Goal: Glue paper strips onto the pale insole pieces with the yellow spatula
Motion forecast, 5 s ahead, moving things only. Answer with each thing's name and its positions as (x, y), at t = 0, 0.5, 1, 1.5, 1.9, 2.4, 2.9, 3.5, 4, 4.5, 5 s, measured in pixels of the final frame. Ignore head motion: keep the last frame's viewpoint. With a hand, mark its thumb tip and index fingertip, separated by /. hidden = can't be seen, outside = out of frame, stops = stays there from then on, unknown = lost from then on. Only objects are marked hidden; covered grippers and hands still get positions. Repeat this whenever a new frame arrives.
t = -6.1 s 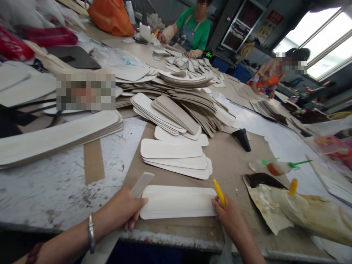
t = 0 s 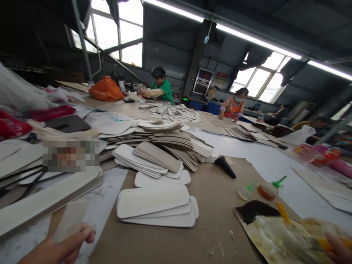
yellow glue spatula: hidden hidden (161, 210) (121, 166) (109, 161) hidden hidden (103, 159) (98, 158) (83, 176) (110, 190)
bundle of paper strips: hidden (71, 210) (116, 209) (93, 181) (80, 177) hidden hidden (73, 177) (66, 176) (31, 204) (72, 218)
stack of pale insole pieces: (147, 161) (147, 161) (147, 161) (147, 161) (148, 161) (145, 162) (145, 169) (141, 168) (152, 157) (140, 232) (146, 240)

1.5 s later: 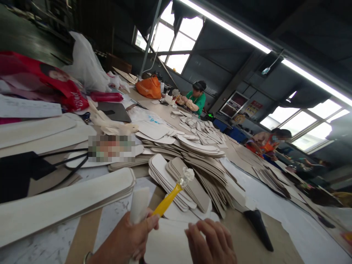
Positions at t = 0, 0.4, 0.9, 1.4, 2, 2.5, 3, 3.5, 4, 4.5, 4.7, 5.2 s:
yellow glue spatula: (170, 199) (152, 178) hidden hidden (147, 173) (148, 177) (140, 208) (150, 225) (162, 239) (171, 252) (170, 251) (145, 248)
bundle of paper strips: (139, 208) (123, 191) hidden hidden (116, 186) (115, 188) (87, 234) (108, 254) outside outside outside outside
stack of pale insole pieces: (179, 185) (176, 183) (177, 185) (172, 191) (170, 191) (192, 189) outside outside outside outside outside outside
left hand: (162, 212)/(156, 229) (143, 190)/(142, 203) unknown
right hand: (191, 227)/(187, 221) (188, 187)/(188, 177) (184, 179)/(183, 181) (169, 189)/(175, 166) (167, 190)/(170, 174) (192, 186)/(193, 174) outside outside outside outside outside outside

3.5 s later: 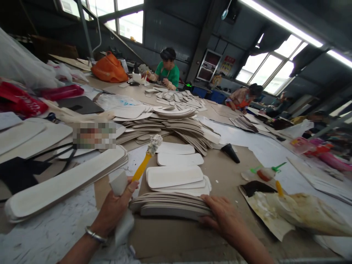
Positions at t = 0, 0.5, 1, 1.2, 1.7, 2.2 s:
yellow glue spatula: (144, 166) (154, 170) (162, 173) (161, 172) (140, 171) hidden
bundle of paper strips: (119, 185) (132, 189) (141, 192) (140, 191) (115, 201) hidden
stack of pale insole pieces: (172, 205) (168, 208) (178, 212) (180, 211) (184, 220) (186, 218)
left hand: (137, 181)/(135, 185) (150, 184)/(152, 187) (159, 187)/(160, 199) (157, 185)/(158, 196) (140, 189)/(144, 195) unknown
right hand: (205, 218)/(199, 199) (186, 222)/(191, 209) (206, 229)/(206, 207) (210, 222)/(210, 207) (211, 211)/(211, 205) (210, 182)/(212, 184)

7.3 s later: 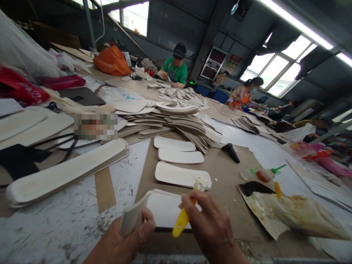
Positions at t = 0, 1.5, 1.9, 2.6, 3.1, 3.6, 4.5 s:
yellow glue spatula: (186, 213) (190, 204) (188, 204) (204, 209) (217, 211) (240, 215) (240, 217)
right hand: (189, 208)/(184, 200) (188, 197)/(189, 199) (184, 197)/(186, 200) (198, 201)/(199, 204) (210, 207)/(208, 207) (231, 208)/(230, 208) (232, 212)/(232, 211)

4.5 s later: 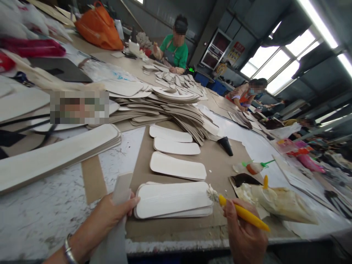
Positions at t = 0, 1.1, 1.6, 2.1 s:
yellow glue spatula: (238, 210) (206, 207) (135, 225) (179, 196)
bundle of paper strips: (121, 191) (114, 199) (102, 197) (114, 199)
single paper strip: hidden hidden (121, 255) (167, 210)
left hand: (140, 194)/(131, 207) (134, 199)/(128, 209) (125, 189)/(129, 204) (132, 196)/(132, 200)
right hand: (230, 205)/(229, 203) (196, 199)/(188, 199) (123, 234)/(127, 244) (167, 204)/(176, 211)

